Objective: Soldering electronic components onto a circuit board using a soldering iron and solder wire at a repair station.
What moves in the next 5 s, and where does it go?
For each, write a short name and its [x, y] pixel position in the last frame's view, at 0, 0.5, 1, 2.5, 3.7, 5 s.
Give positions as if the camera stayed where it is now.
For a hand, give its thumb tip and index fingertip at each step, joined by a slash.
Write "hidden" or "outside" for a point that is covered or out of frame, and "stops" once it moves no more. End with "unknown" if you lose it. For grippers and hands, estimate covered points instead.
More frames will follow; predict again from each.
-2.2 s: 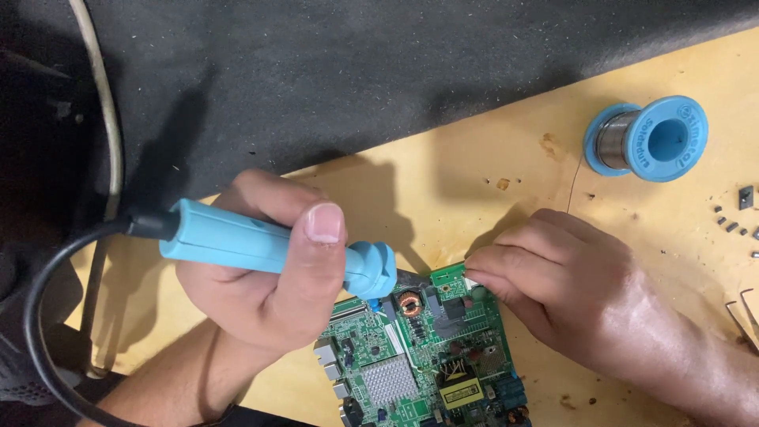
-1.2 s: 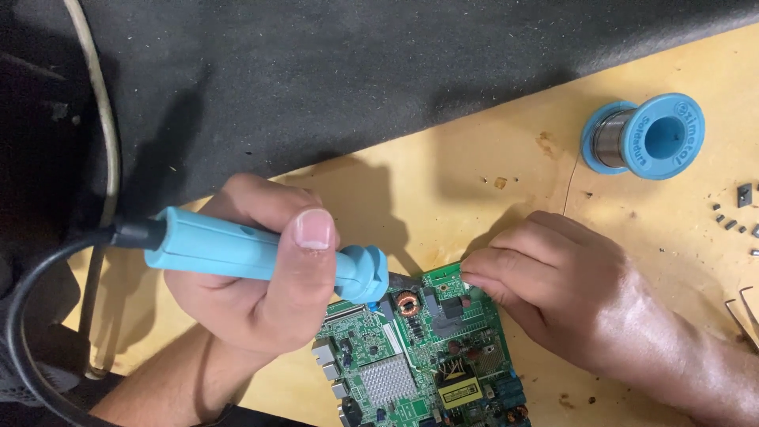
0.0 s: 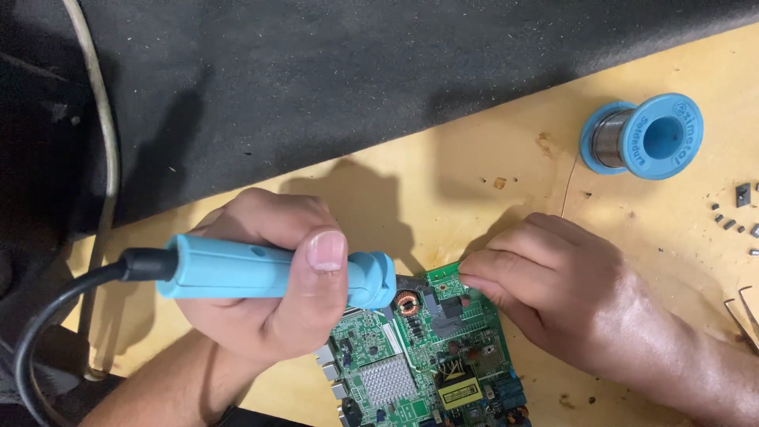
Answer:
blue soldering iron: [282, 274] [272, 267] [272, 265] [270, 267] [278, 267] [284, 253]
thin solder wire: [454, 266] [453, 266] [453, 266] [454, 267] [454, 267] [469, 252]
left hand: [338, 231]/[288, 291] [326, 226]/[269, 286] [324, 230]/[316, 245] [319, 229]/[292, 267] [331, 228]/[311, 272] [317, 216]/[312, 231]
right hand: [470, 279]/[461, 271] [472, 280]/[462, 272] [473, 280]/[463, 272] [470, 279]/[462, 273] [471, 278]/[463, 270] [494, 254]/[489, 251]

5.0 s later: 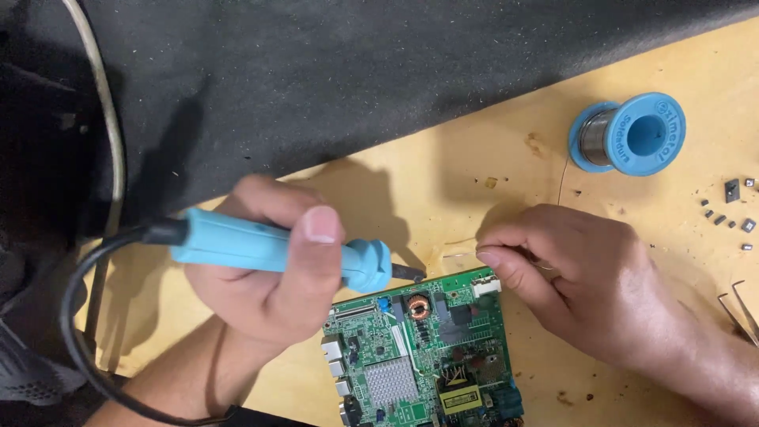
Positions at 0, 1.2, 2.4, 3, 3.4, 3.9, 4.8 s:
blue soldering iron: [288, 250] [315, 208] [328, 168] stops
thin solder wire: [467, 253] [504, 173] [484, 175] stops
left hand: [321, 215]/[316, 230] [321, 190]/[306, 189] [310, 143]/[304, 156] [308, 143]/[303, 154] stops
right hand: [492, 255]/[487, 252] [531, 177]/[535, 178] [511, 186]/[509, 207] stops

